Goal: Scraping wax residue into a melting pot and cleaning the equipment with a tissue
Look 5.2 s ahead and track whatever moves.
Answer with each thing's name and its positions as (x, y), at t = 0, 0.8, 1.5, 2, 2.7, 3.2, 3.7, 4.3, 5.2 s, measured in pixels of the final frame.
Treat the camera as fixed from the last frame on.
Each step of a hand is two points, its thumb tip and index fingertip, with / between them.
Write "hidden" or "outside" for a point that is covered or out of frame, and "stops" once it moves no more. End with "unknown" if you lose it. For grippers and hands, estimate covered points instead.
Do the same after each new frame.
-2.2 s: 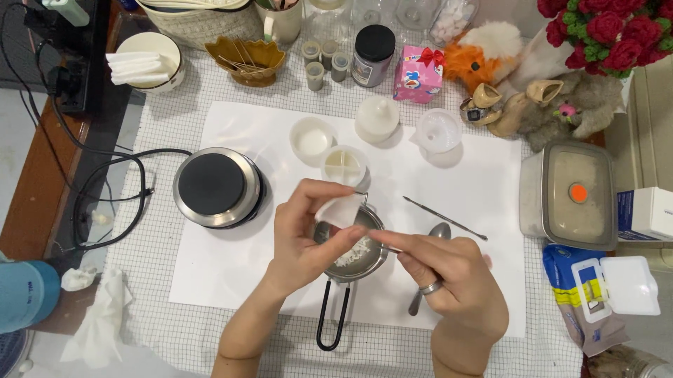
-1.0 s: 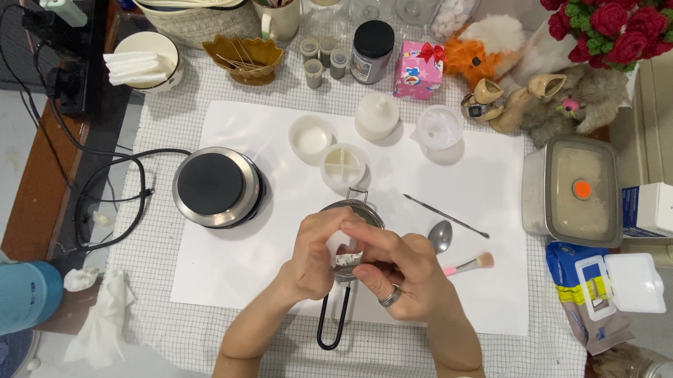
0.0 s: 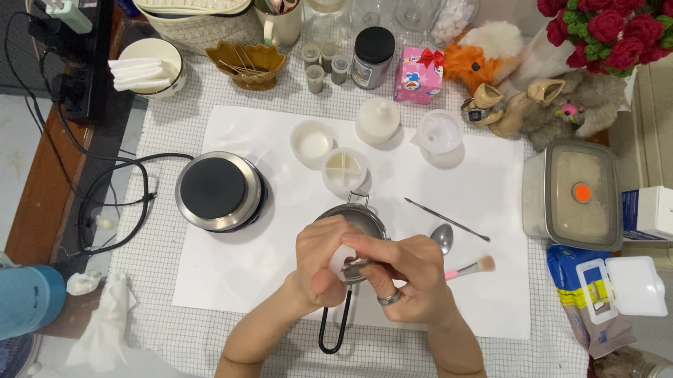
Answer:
small translucent silicone cup: (343, 260) (342, 260) (342, 247) (339, 256) (341, 239) (333, 249) (352, 249) (333, 245) (340, 235)
thin metal wax scraper: (360, 262) hidden hidden hidden (350, 251) hidden hidden hidden (348, 251)
left hand: (315, 286)/(360, 258) (308, 287)/(350, 260) (303, 265)/(353, 248) (303, 278)/(350, 254) (302, 252)/(355, 241) (303, 267)/(343, 247) (332, 275)/(360, 239) (300, 258)/(345, 247) (305, 248)/(348, 241)
right hand: (366, 258)/(351, 240) (356, 273)/(345, 242) (363, 263)/(344, 228) (350, 272)/(338, 236) (362, 248)/(343, 219) (347, 265)/(339, 229) (384, 252)/(353, 227) (347, 260)/(339, 221) (357, 248)/(341, 214)

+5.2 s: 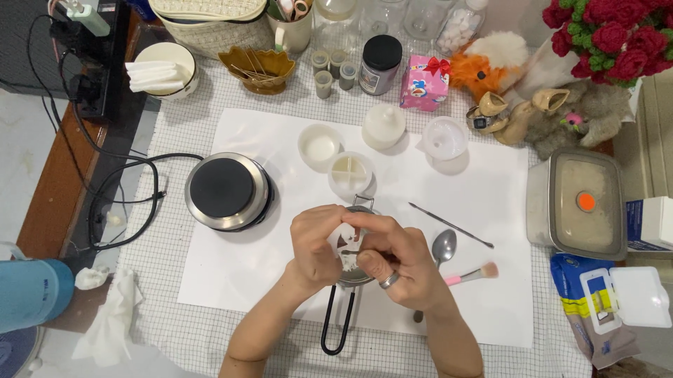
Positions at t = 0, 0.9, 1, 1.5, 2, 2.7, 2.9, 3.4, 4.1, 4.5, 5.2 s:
small translucent silicone cup: (345, 237) (344, 239) (340, 242) (351, 250) (336, 245) (341, 237) (341, 242) (360, 238) (342, 228) (338, 217) (330, 190)
thin metal wax scraper: (352, 253) (347, 258) (343, 259) hidden hidden (349, 250) (344, 259) hidden hidden (446, 266) (435, 257)
left hand: (311, 248)/(352, 243) (314, 245)/(352, 236) (307, 250)/(347, 240) (331, 268)/(355, 244) (307, 254)/(336, 245) (326, 235)/(345, 239) (314, 254)/(347, 239) (354, 274)/(363, 242) (328, 231)/(357, 237) (329, 204)/(351, 221) (332, 202)/(346, 167)
right hand: (361, 250)/(346, 217) (355, 259)/(345, 217) (350, 257)/(343, 221) (380, 254)/(354, 230) (345, 262)/(340, 224) (356, 250)/(344, 216) (351, 259)/(344, 220) (378, 238)/(365, 216) (419, 229)/(391, 217) (439, 284)/(375, 243) (389, 251)/(376, 241)

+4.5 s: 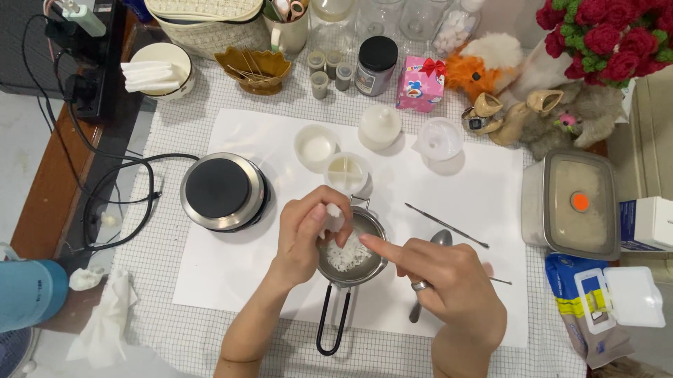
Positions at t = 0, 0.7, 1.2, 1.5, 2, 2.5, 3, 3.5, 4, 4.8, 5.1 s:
small translucent silicone cup: (333, 217) (325, 191) (341, 206) (350, 228) (348, 238) (347, 230) (353, 231) hidden hidden (369, 268) (351, 251)
thin metal wax scraper: (442, 267) (430, 258) (429, 255) (432, 253) (434, 251) (438, 249) (449, 250) (455, 257) (457, 260) (436, 248) (439, 258)
left hand: (324, 205)/(347, 222) (327, 202)/(342, 167) (345, 207)/(357, 204) (358, 239)/(371, 228) (363, 254)/(369, 239) (355, 236)/(365, 217) (353, 241)/(375, 226) (388, 257)/(371, 248) (386, 253)/(375, 248) (403, 289)/(409, 226) (367, 278)/(389, 228)
right hand: (434, 285)/(370, 244) (385, 251)/(372, 242) (385, 250)/(392, 258) (377, 254)/(403, 267) (371, 256)/(420, 266) (396, 245)/(394, 241) (391, 235)/(395, 222) (395, 244)/(395, 241) (428, 251)/(396, 239) (403, 252)/(402, 250) (412, 251)/(400, 239)

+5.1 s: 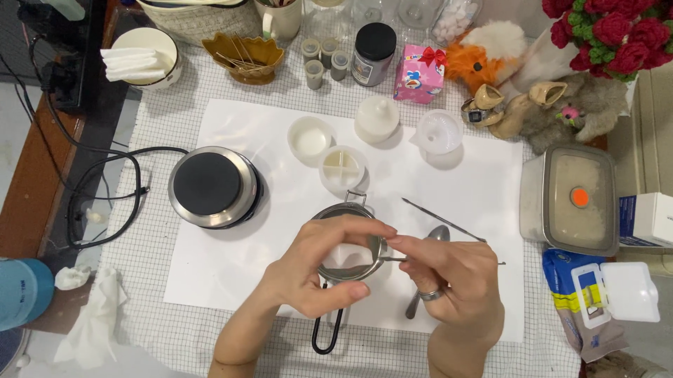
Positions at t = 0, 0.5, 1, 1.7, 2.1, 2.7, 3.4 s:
small translucent silicone cup: (348, 256) (345, 232) (350, 235) (347, 244) (345, 240) (353, 256) (345, 267)
thin metal wax scraper: (440, 261) (422, 267) (418, 260) (420, 264) (424, 265) (432, 274) (431, 264)
left hand: (365, 286)/(388, 232) (325, 234)/(363, 208) (353, 250)/(370, 210) (367, 262)/(380, 207) (380, 261)/(370, 211) (391, 285)/(389, 243) (392, 272)/(397, 249)
right hand: (411, 253)/(399, 242) (400, 259)/(379, 250) (387, 255)/(385, 252) (389, 256)/(393, 257) (388, 256)/(388, 251) (398, 267)/(389, 276) (389, 267)/(386, 261)

